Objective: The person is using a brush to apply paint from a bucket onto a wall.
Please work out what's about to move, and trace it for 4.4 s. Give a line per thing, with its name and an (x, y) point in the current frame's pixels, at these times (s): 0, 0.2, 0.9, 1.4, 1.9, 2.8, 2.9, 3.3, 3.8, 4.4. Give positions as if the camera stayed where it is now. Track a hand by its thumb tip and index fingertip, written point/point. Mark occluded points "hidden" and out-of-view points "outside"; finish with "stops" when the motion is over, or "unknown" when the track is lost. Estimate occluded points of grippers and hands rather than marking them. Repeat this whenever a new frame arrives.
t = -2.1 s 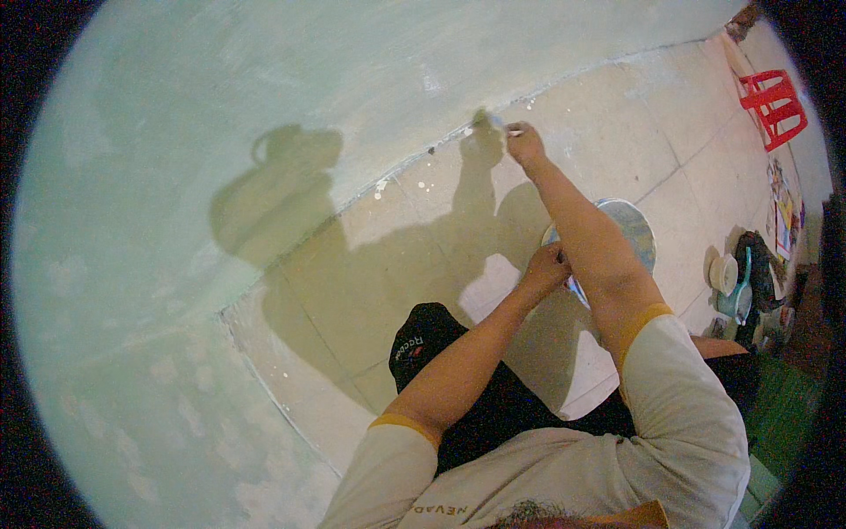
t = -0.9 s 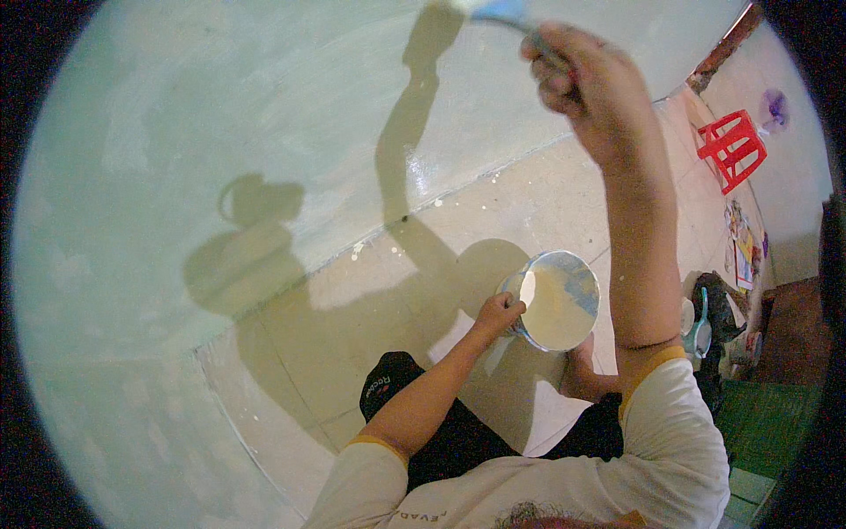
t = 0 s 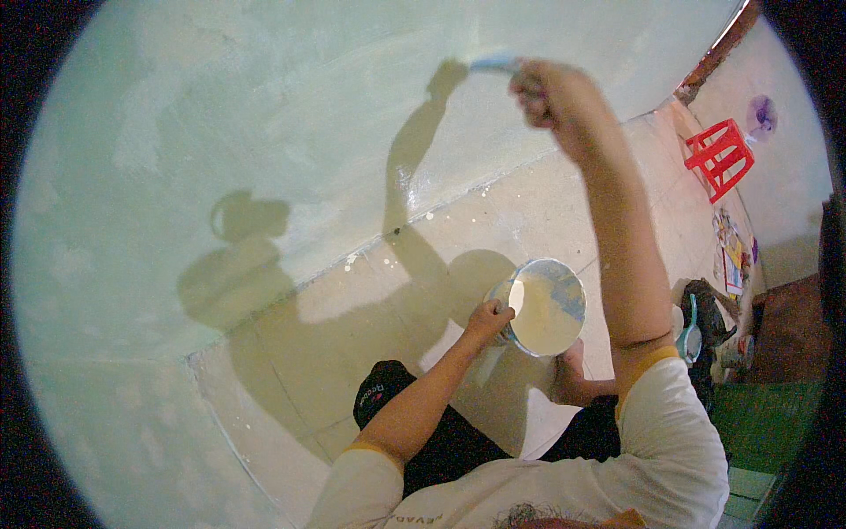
blue paintbrush with red-tipped handle: (500, 65) (530, 39) (433, 110) (416, 223) (409, 31) (371, 104) (380, 182) (316, 159) outside (483, 145)
paint bucket: (542, 307) (542, 306) (535, 308) (543, 300) (533, 307) (513, 315) (538, 296) stops
left hand: (512, 312)/(500, 319) (512, 310)/(499, 317) (511, 309)/(500, 318) (517, 310)/(508, 298) (510, 308)/(499, 316) (512, 305)/(503, 308) (511, 308)/(505, 302) (504, 304)/(498, 306) (501, 304)/(494, 308) (499, 297)/(492, 305)
right hand: (523, 73)/(512, 86) (559, 76)/(538, 71) (451, 120)/(451, 138) (424, 226)/(421, 229) (450, 66)/(424, 51) (404, 157)/(398, 175) (395, 217)/(390, 218) (316, 173)/(326, 188) outside (518, 167)/(511, 171)

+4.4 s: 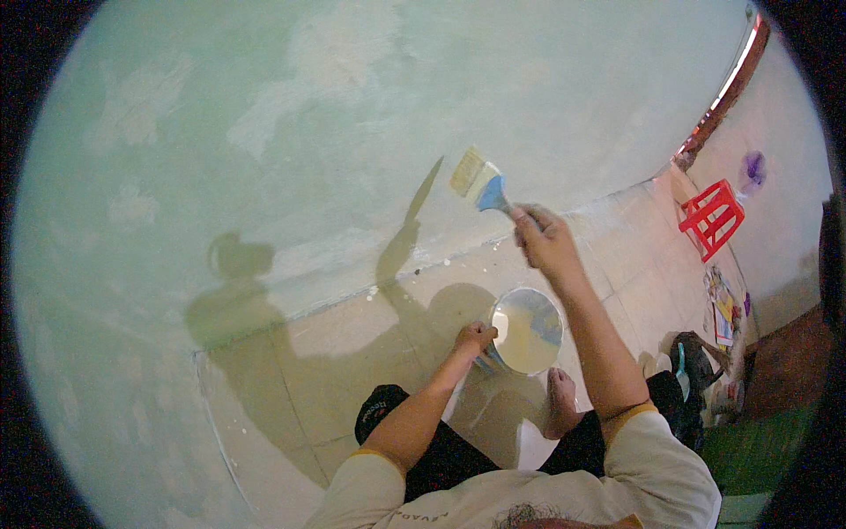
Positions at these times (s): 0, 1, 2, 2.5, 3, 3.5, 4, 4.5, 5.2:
blue paintbrush with red-tipped handle: (492, 196) (494, 297) (490, 289) (464, 310) (510, 287) (515, 257) (477, 159) (570, 122) (555, 122)
paint bucket: (525, 332) (495, 301) (475, 300) (474, 305) (487, 298) (466, 307) stops
left hand: (495, 332)/(488, 340) (463, 311)/(457, 319) (449, 327)/(446, 328) (447, 324)/(444, 330) (451, 310)/(449, 312) (432, 323)/(432, 323) stops
right hand: (518, 213)/(512, 218) (503, 301)/(510, 300) (499, 290)/(508, 290) (464, 302)/(471, 298) (534, 270)/(526, 277) (548, 260)/(534, 260) (508, 175)/(496, 161) (578, 137)/(576, 130) (566, 140)/(566, 130)

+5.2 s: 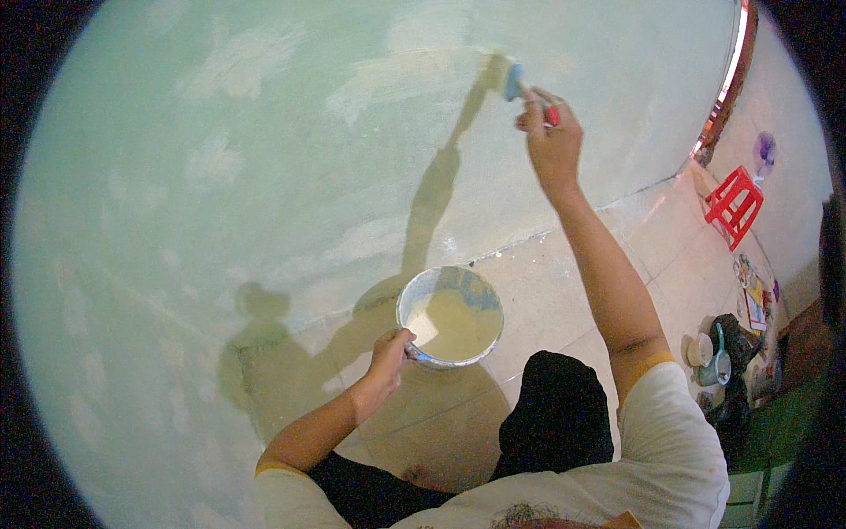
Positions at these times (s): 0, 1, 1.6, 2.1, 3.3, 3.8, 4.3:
blue paintbrush with red-tipped handle: (516, 83) (439, 49) (439, 26) (531, 70) (388, 160) (449, 306) (439, 291)
paint bucket: (449, 316) (454, 319) (454, 318) (449, 317) (444, 319) (435, 311) (429, 309)
right hand: (530, 100)/(532, 93) (431, 79)/(443, 68) (430, 52)/(442, 38) (526, 86)/(533, 81) (407, 163)/(415, 160) (442, 294)/(452, 295) (447, 277)/(454, 280)

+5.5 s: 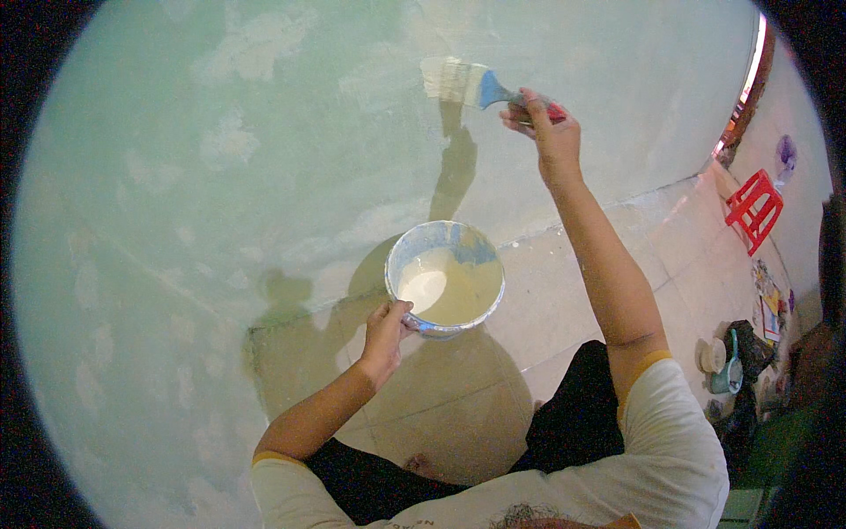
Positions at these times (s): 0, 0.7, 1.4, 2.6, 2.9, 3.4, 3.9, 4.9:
blue paintbrush with red-tipped handle: (490, 90) (373, 100) (397, 91) (369, 93) (470, 87) (411, 87) (448, 103) (430, 122)
right hand: (531, 94)/(520, 94) (377, 141)/(381, 120) (386, 137)/(392, 119) (399, 110)/(395, 93) (503, 92)/(497, 85) (407, 120)/(413, 108) (470, 115)/(465, 107) (451, 142)/(447, 130)

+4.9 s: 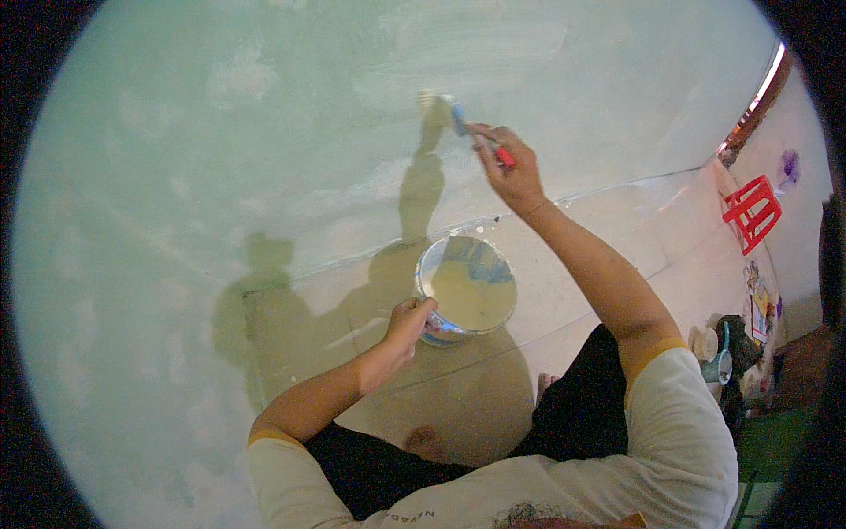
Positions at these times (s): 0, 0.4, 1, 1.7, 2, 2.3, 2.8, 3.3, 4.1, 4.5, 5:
blue paintbrush with red-tipped handle: (460, 120) (467, 129) (484, 250) (479, 259) (491, 263) (504, 229) (561, 135) (435, 144) (478, 152) (417, 188) (489, 158)
paint bucket: (465, 288) (475, 286) (466, 280) (464, 279) (468, 276) (467, 281) (442, 304) (426, 321) (430, 326) (421, 326) (423, 325)
left hand: (436, 301)/(436, 309) (442, 301)/(443, 306) (433, 299)/(434, 302) (431, 298)/(430, 302) (431, 298)/(433, 299) (425, 300)/(427, 297) (401, 334)/(399, 325) (392, 355)/(394, 346) (400, 359)/(401, 353) stops
right hand: (481, 142)/(478, 129) (464, 158)/(471, 148) (478, 240)/(491, 243) (488, 248)/(492, 250) (520, 253)/(517, 254) (529, 238)/(529, 233) (574, 156)/(573, 147) (436, 181)/(442, 155) (467, 176)/(478, 160) (431, 214)/(428, 199) (474, 182)/(487, 169)

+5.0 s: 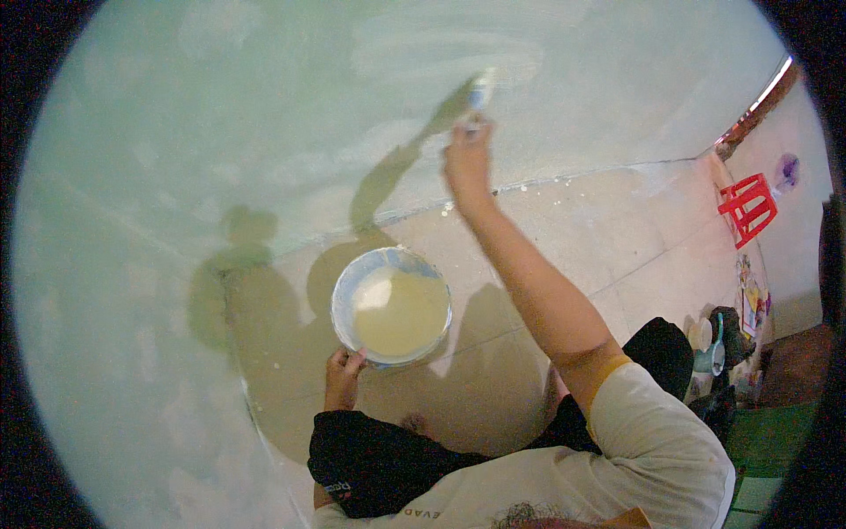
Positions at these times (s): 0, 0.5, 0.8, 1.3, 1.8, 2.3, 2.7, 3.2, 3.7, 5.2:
blue paintbrush with red-tipped handle: (477, 101) (472, 106) (565, 108) outside (597, 62) hidden (622, 24) (632, 7) outside (492, 58)
paint bucket: (390, 307) (395, 305) (404, 309) (415, 309) (421, 309) stops
left hand: (362, 352)/(362, 345) (368, 350)/(368, 343) (365, 351)/(368, 345) (366, 346)/(368, 347) (383, 230)/(342, 249) (330, 262)/(316, 290) (319, 291)/(308, 315) (322, 299)/(308, 319) (327, 292)/(317, 313) (329, 286)/(322, 308)
right hand: (456, 128)/(473, 114) (497, 126)/(496, 113) (581, 124)/(578, 112) outside (609, 93)/(608, 80) unknown

